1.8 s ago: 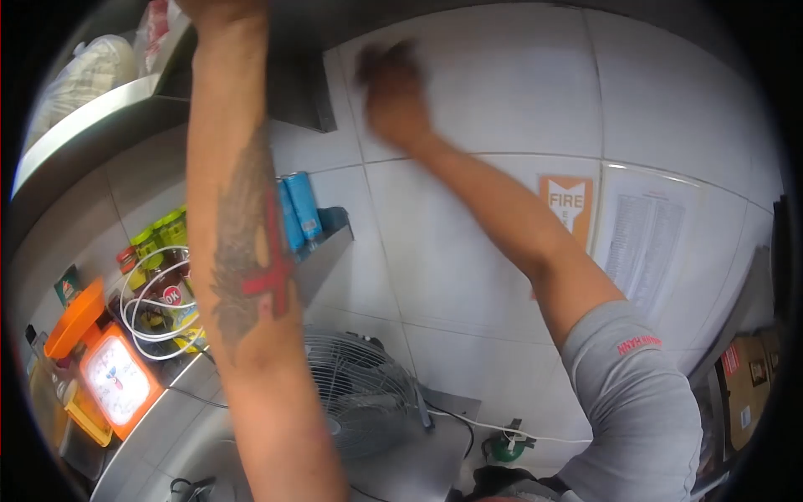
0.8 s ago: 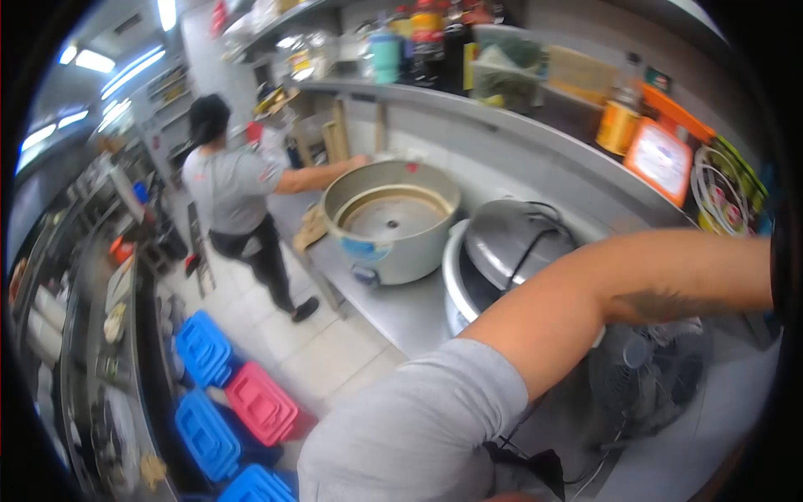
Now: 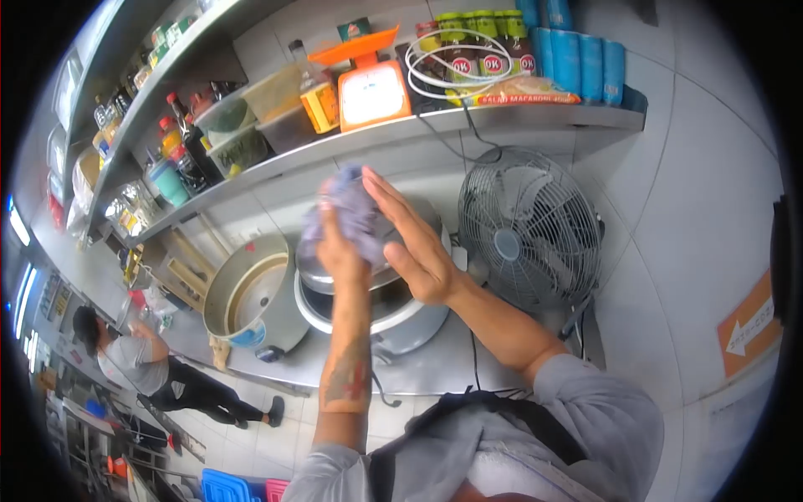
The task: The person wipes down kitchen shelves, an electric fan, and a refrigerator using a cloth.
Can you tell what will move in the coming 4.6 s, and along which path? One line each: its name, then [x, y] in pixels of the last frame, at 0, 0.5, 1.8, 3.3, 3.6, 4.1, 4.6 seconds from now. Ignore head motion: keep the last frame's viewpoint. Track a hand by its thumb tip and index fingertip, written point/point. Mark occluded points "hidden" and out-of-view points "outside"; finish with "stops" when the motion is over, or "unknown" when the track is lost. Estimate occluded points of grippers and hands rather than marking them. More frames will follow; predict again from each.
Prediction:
light purple cleaning cloth: [351, 220] [439, 156] outside [151, 64] [179, 34] [147, 73] outside
left hand: [323, 202]/[333, 179] [426, 142]/[431, 135] outside [158, 60]/[157, 53] [193, 38]/[188, 36] [154, 65]/[156, 65] outside
right hand: [383, 236]/[370, 199] [536, 221]/[528, 201] [517, 52]/[497, 32] outside outside outside outside

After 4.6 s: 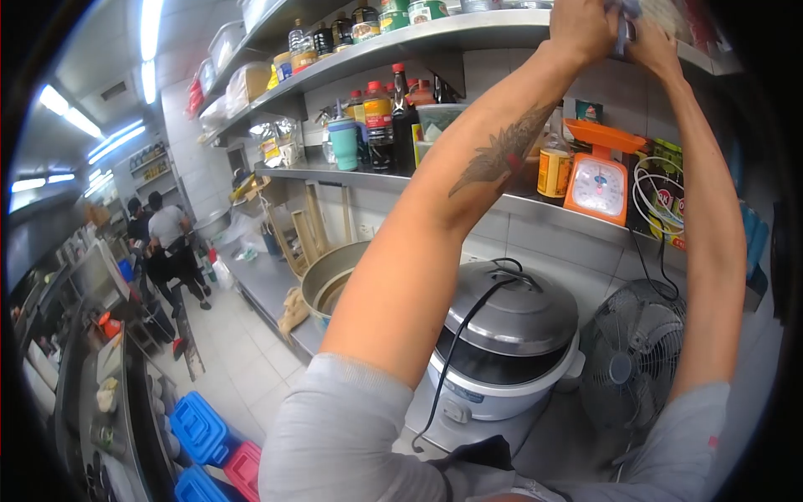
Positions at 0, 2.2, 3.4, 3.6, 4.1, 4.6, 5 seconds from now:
light purple cleaning cloth: [624, 23] hidden hidden [286, 426] [228, 445] [238, 455] [233, 456]
left hand: [615, 2]/outside [252, 129]/[255, 124] [309, 434]/[308, 428] [277, 433]/[278, 423] [222, 438]/[212, 432] [209, 453]/[211, 455] [241, 474]/[238, 480]
right hand: [626, 32]/[629, 14] [436, 201]/[440, 154] [102, 430]/[90, 412] [185, 422]/[174, 409] [244, 445]/[238, 443] [233, 456]/[246, 466] [228, 444]/[233, 439]

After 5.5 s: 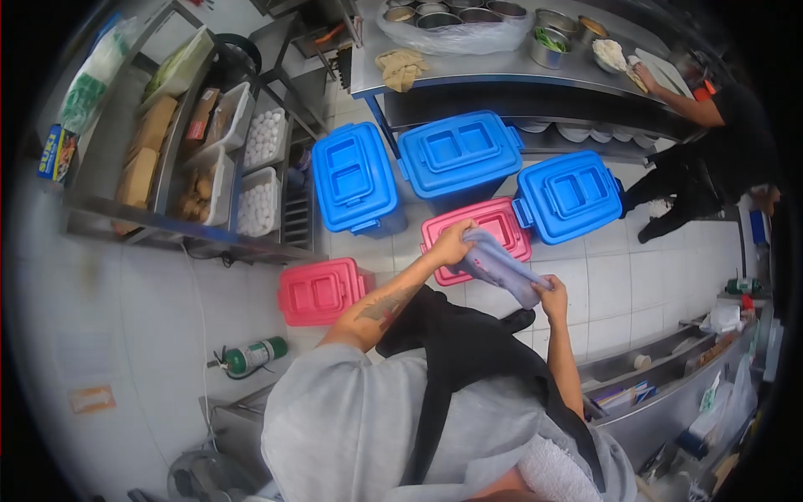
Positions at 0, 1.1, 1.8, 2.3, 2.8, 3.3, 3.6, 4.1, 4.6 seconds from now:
light purple cleaning cloth: [501, 266] [699, 259] [734, 287] [752, 288] [752, 311] [752, 340] [758, 266] [764, 238] hidden
left hand: [476, 246]/[477, 234] [680, 225]/[678, 232] [735, 252]/[728, 255] [751, 263]/[751, 262] [756, 316]/[753, 318] [760, 295]/[759, 295] [760, 256]/[759, 253] [766, 240]/[763, 238] unknown
right hand: [536, 289]/[542, 279] [714, 260]/[712, 262] [742, 300]/[739, 301] [753, 308]/[752, 310] [753, 321]/[747, 322] [753, 332]/[754, 340] [760, 270]/[757, 268] [763, 250]/[758, 252] unknown

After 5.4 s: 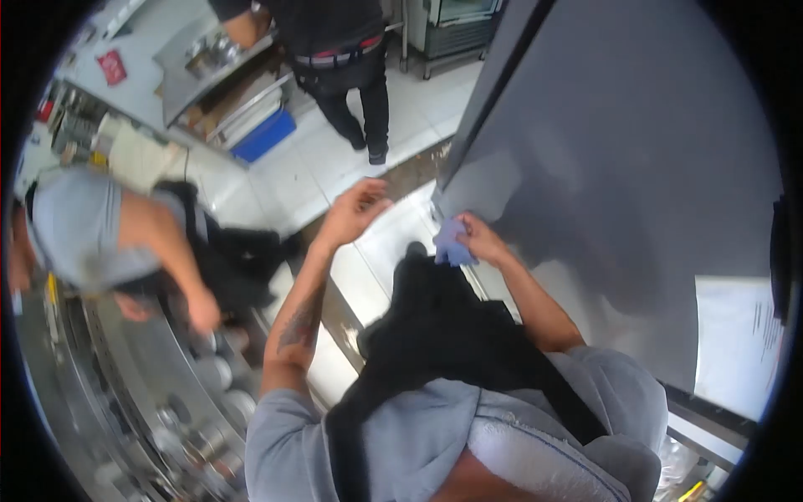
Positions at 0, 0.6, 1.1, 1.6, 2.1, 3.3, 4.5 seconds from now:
light purple cleaning cloth: [453, 242] [390, 81] [495, 8] [568, 20] hidden [678, 7] hidden
left hand: [389, 210]/[383, 190] [394, 90]/[393, 91] [471, 2]/outside [556, 10]/[557, 16] [654, 4]/[661, 5] unknown
right hand: [451, 235]/[448, 225] [402, 70]/[413, 59] [520, 9]/[504, 5] [588, 27]/[579, 21] unknown

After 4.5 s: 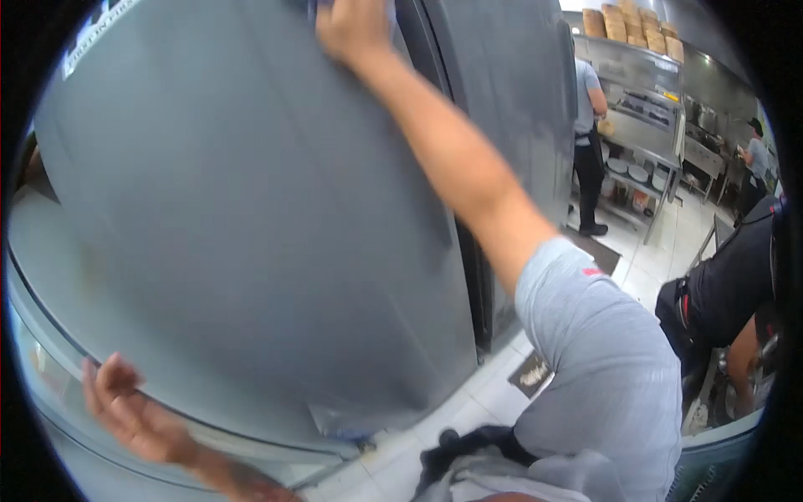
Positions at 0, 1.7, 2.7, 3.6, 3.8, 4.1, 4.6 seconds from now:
light purple cleaning cloth: [351, 13] [473, 376] [393, 119] [463, 330] [492, 340] [251, 242] [72, 99]
left hand: [122, 397]/[94, 359] [448, 418]/[444, 413] [413, 169]/[413, 149] [471, 348]/[467, 343] [473, 340]/[474, 325] [286, 254]/[253, 231] unknown
right hand: [329, 1]/outside [461, 364]/[454, 363] [559, 392]/[553, 386] [554, 409]/[551, 407] [559, 400]/[554, 398] [553, 348]/[547, 345] [477, 392]/[473, 390]

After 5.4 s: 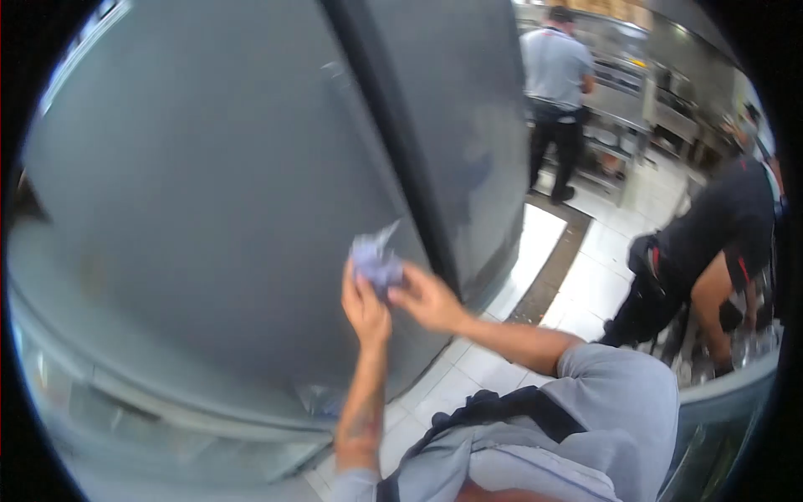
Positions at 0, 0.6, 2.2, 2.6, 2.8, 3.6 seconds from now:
light purple cleaning cloth: [376, 260] [151, 117] hidden [362, 331] [307, 252] [373, 352]
left hand: [357, 272]/[360, 255] [132, 135]/[127, 101] [183, 288]/[175, 286] [353, 347]/[349, 342] [305, 267]/[300, 257] [327, 330]/[329, 319]
right hand: [396, 289]/[393, 265] [162, 107]/[134, 92] [198, 291]/[185, 285] [362, 336]/[347, 337] [324, 248]/[307, 245] [403, 351]/[399, 338]

